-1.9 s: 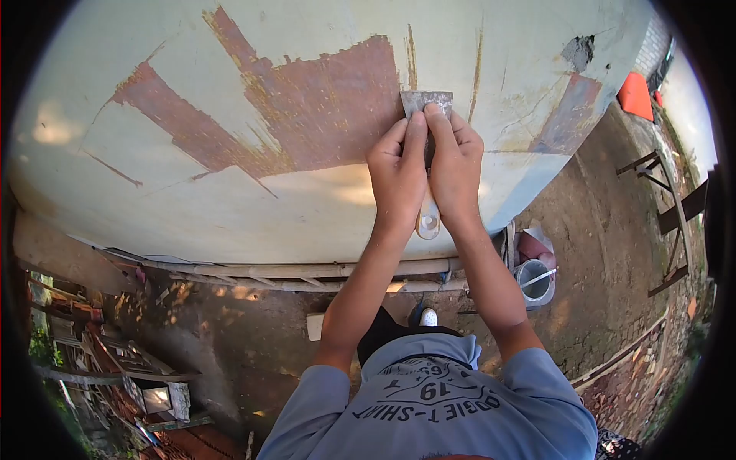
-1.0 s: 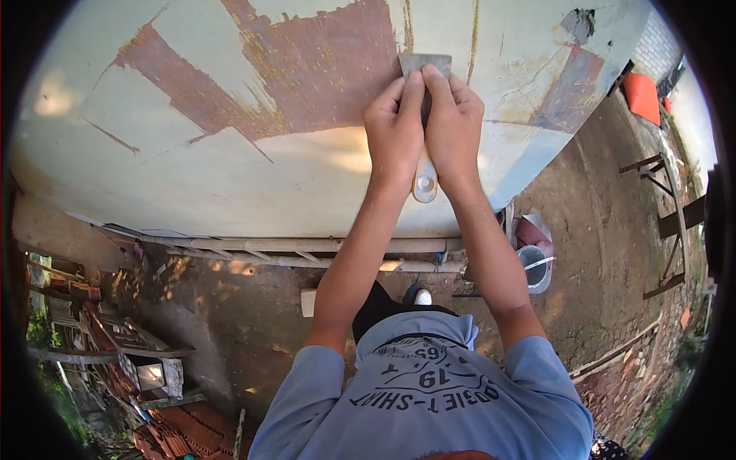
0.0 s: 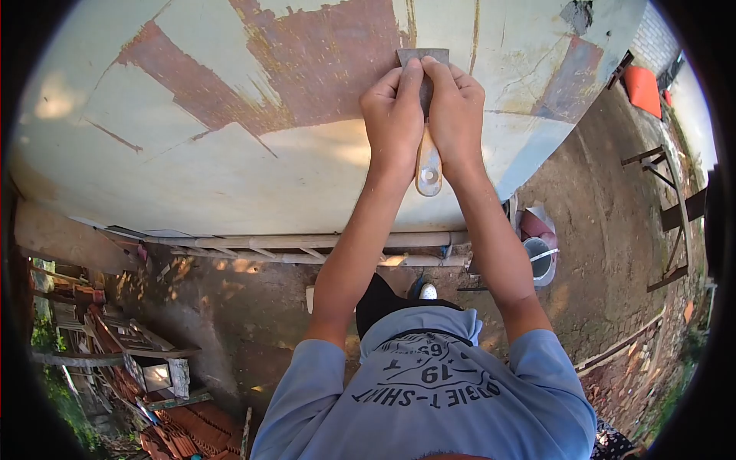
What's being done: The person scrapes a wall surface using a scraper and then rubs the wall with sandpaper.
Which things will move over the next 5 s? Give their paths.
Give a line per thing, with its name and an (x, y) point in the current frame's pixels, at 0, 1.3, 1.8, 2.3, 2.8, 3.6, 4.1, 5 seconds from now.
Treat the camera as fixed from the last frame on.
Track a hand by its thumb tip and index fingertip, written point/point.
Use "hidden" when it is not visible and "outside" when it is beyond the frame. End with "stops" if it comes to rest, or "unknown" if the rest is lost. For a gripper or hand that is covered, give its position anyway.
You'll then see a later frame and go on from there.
metal scraper with pale handle: (425, 108) (424, 76) (456, 223) (463, 275) (457, 269) (278, 334) (284, 334) (293, 334)
left hand: (412, 66)/(430, 80) (411, 31)/(427, 63) (352, 86)/(362, 90) (427, 151)/(413, 113) (425, 241)/(420, 224) (287, 333)/(285, 341) (282, 371)/(282, 380) (300, 339)/(293, 342)
right hand: (430, 63)/(416, 86) (435, 31)/(422, 61) (459, 196)/(450, 210) (463, 254)/(457, 264) (461, 258)/(455, 263) (556, 261)/(552, 263) (549, 236)/(556, 230) (556, 214)/(558, 216)

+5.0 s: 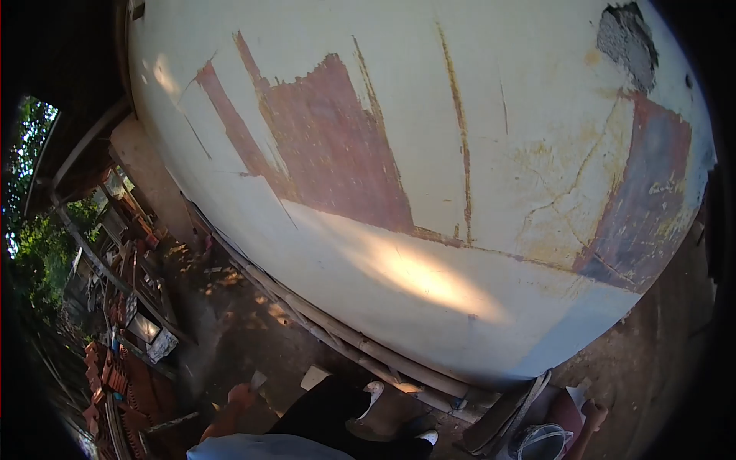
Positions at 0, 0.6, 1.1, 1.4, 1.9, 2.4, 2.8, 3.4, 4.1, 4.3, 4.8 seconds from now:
metal scraper with pale handle: (254, 385) (357, 198) (355, 156) (371, 212) (309, 158) (222, 172) (232, 166) stops
brown sandpaper sheet with white back: (570, 407) (559, 425) (563, 419) (569, 366) (540, 338) (347, 129) (336, 41) (355, 107) (367, 129) (358, 36) (372, 153)
left hand: (256, 393)/(250, 390) (332, 189)/(334, 134) (322, 167)/(325, 92) (341, 206)/(352, 141) (293, 164)/(301, 94) (227, 180)/(250, 167) (229, 174)/(256, 185) (224, 180)/(251, 192) stops
right hand: (593, 402)/(593, 405) (581, 434)/(575, 428) (587, 421)/(579, 410) (595, 384)/(585, 366) (562, 371)/(563, 336) (313, 183)/(401, 124) (295, 74)/(278, 16) (316, 115)/(312, 65) (321, 135)/(325, 81) (302, 62)/(308, 7) (314, 151)/(324, 109)

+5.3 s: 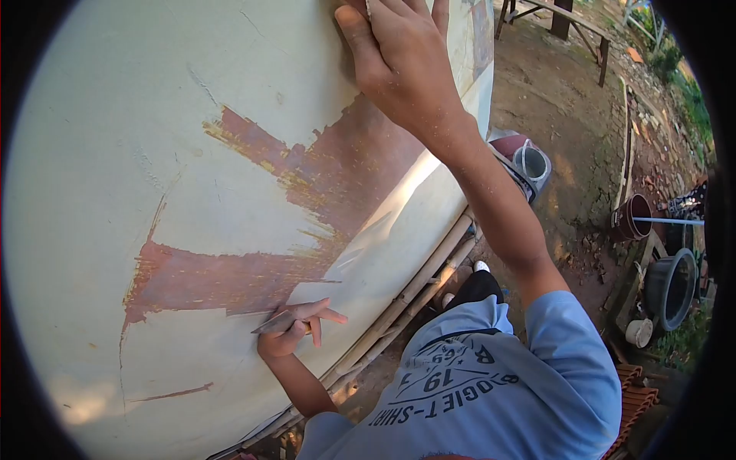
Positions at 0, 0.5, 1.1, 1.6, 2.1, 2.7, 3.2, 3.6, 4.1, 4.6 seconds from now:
metal scraper with pale handle: (275, 324) (275, 328) (276, 327) (278, 323) (308, 320) (325, 331) (344, 325) (354, 327) (416, 318) (554, 223)
brown sandpaper sheet with white back: (370, 7) (377, 88) (369, 3) (375, 18) (425, 209) (408, 109) (463, 179) (482, 207) (494, 227) (573, 223)
left hand: (300, 324)/(327, 299) (299, 328)/(326, 303) (300, 328)/(329, 303) (298, 325)/(326, 299) (326, 322)/(349, 292) (340, 327)/(352, 307) (357, 321)/(369, 306) (366, 324)/(379, 310) (421, 318)/(424, 313) (558, 226)/(556, 230)
right hand: (354, 48)/outside (365, 128)/(355, 83) (351, 47)/(338, 4) (360, 63)/(349, 8) (432, 223)/(416, 194) (416, 119)/(384, 36) (411, 165)/(371, 98) (408, 139)/(367, 65) (492, 217)/(484, 199) (571, 218)/(572, 215)

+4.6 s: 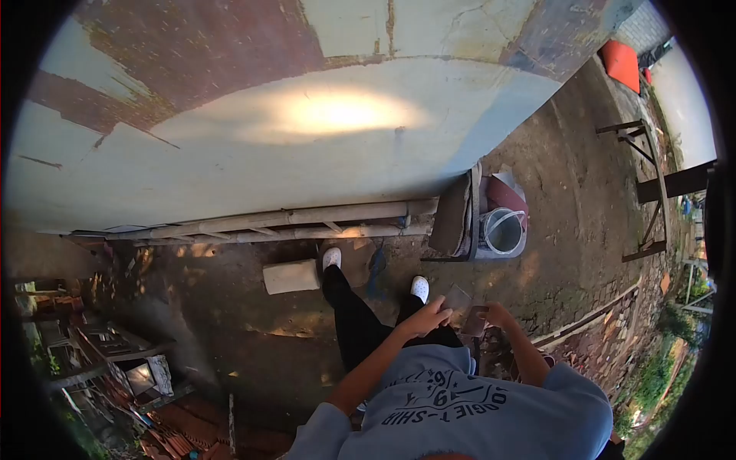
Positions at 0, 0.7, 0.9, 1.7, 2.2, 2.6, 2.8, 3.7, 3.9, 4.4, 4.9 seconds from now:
brown sandpaper sheet with white back: (475, 321) hidden hidden hidden (500, 328) (458, 284) (418, 253) outside outside outside outside
left hand: (451, 311)/(447, 311) (500, 245)/(498, 245) (494, 244)/(492, 244) (494, 246)/(493, 246) (498, 285)/(495, 280) (447, 289)/(444, 293) (390, 265)/(383, 235) (257, 68)/outside (261, 30)/outside (263, 97)/(266, 3) (232, 124)/(225, 34)
right hand: (478, 315)/(482, 314) (481, 295)/(482, 297) (475, 272)/(476, 274) (483, 277)/(483, 278) (500, 318)/(500, 318) (476, 296)/(470, 279) (426, 252)/(420, 227) outside outside outside unknown

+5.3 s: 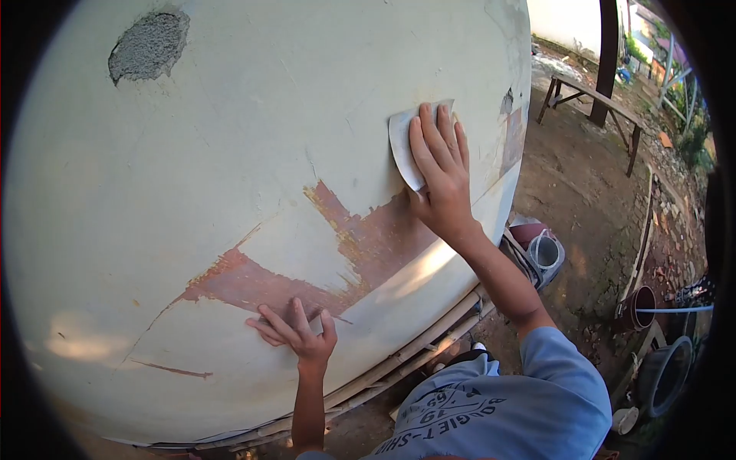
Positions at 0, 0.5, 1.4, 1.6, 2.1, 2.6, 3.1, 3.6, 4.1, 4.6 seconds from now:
brown sandpaper sheet with white back: (419, 144) (413, 193) (403, 84) (407, 230) (408, 146) (408, 79) (415, 181) (416, 221) (414, 102) (422, 169)
left hand: (320, 312)/(295, 298) (326, 320)/(302, 306) (325, 320)/(307, 308) unknown
right hand: (411, 167)/(416, 119) (378, 239)/(411, 175) (355, 150)/(407, 52) (372, 283)/(400, 209) (360, 211)/(410, 116) (362, 167)/(418, 71) (375, 240)/(416, 161) (379, 267)/(414, 193) (378, 263)/(421, 190) (367, 224)/(430, 144)

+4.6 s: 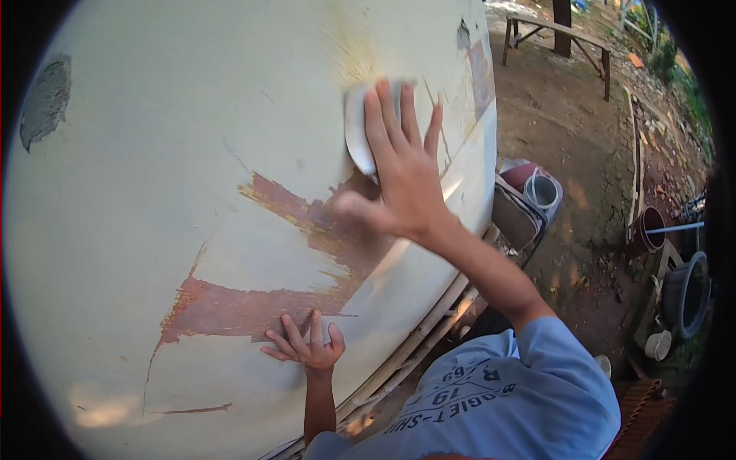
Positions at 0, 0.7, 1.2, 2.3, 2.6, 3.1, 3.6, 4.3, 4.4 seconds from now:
brown sandpaper sheet with white back: (377, 127) (393, 107) (395, 130) (400, 165) (408, 155) (405, 151) (412, 175) (317, 21) (365, 61)
right hand: (329, 208)/(379, 96) (331, 190)/(398, 93) (343, 200)/(401, 100) (372, 214)/(397, 145) (380, 209)/(400, 133) (391, 217)/(394, 132) (409, 237)/(402, 163) (307, 123)/outside (338, 158)/(342, 33)

